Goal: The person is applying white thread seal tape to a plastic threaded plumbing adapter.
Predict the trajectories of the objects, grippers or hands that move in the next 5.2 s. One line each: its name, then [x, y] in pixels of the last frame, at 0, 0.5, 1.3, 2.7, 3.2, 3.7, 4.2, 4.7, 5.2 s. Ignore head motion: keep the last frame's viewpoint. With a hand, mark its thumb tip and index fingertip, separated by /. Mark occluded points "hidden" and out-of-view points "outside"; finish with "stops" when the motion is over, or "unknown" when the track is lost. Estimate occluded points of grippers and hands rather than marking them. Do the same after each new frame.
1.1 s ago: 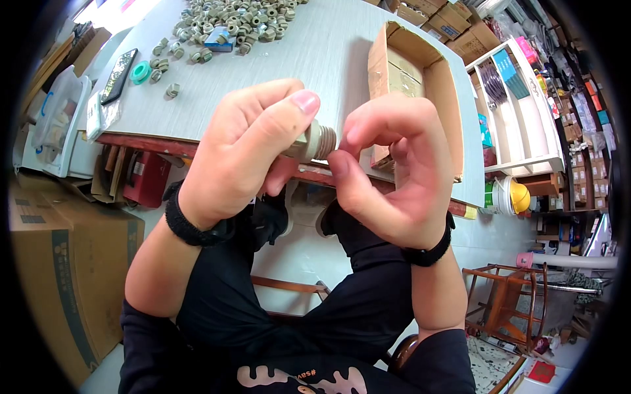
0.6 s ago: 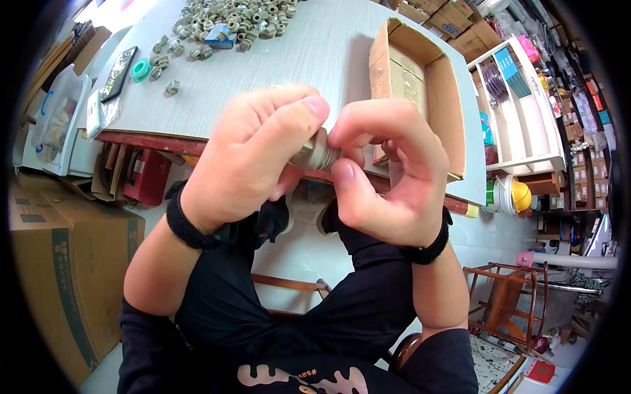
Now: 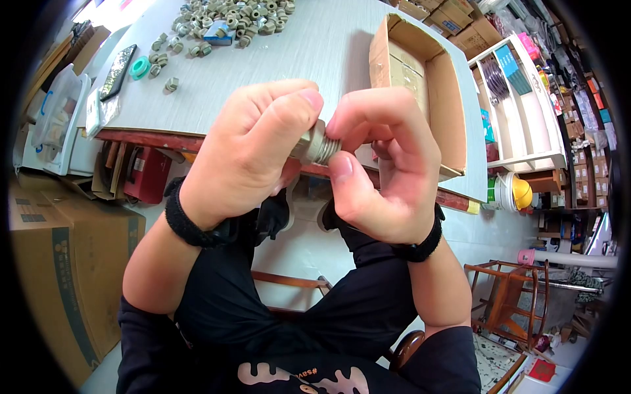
grey-green threaded plastic plumbing adapter: [315, 145] [318, 151] [323, 167] [354, 141] [363, 144] [355, 146] [352, 156] [347, 144] [350, 145]
left hand: [317, 91]/[309, 147] [317, 100]/[309, 152] [329, 110]/[323, 166] [350, 98]/[333, 128] [386, 170]/[339, 91] [385, 185]/[340, 102] [365, 173]/[341, 124] [371, 149]/[329, 115] [372, 146]/[333, 119]
right hand: [338, 167]/[337, 125] [338, 175]/[337, 130] [342, 183]/[346, 153] [369, 167]/[389, 116] [378, 180]/[390, 116] [387, 162]/[388, 140] [385, 166]/[380, 153] [375, 161]/[370, 152] [380, 160]/[371, 151]

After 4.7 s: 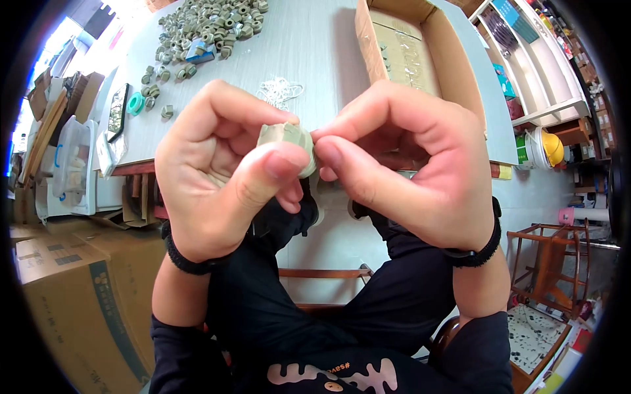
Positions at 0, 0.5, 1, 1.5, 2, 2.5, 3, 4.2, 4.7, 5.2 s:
grey-green threaded plastic plumbing adapter: [289, 146] [292, 145] [299, 166] [299, 176] [311, 189] [301, 200] [310, 199] [320, 229] [311, 253] [314, 252]
left hand: [288, 152]/[275, 115] [287, 149]/[279, 118] [259, 160]/[281, 127] [261, 153]/[289, 145] [288, 154]/[298, 166] [268, 165]/[292, 168] [276, 157]/[293, 174] [329, 121]/[317, 211] [303, 190]/[296, 223] [323, 200]/[284, 212]
right hand: [334, 155]/[326, 146] [338, 153]/[327, 145] [370, 175]/[360, 125] [355, 191]/[338, 182] [358, 211]/[343, 202] [346, 223]/[338, 214] [345, 219]/[345, 218] [323, 252]/[333, 233] [318, 271]/[323, 240] [321, 251]/[323, 222]

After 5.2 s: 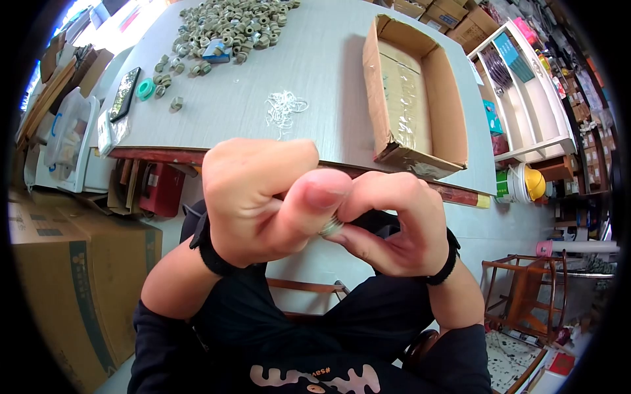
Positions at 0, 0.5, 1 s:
grey-green threaded plastic plumbing adapter: [330, 227] [336, 228] [345, 215]
left hand: [350, 180]/[305, 197] [358, 193]/[301, 204] [358, 185]/[304, 197]
right hand: [330, 232]/[342, 202] [333, 232]/[344, 205] [337, 233]/[355, 177]

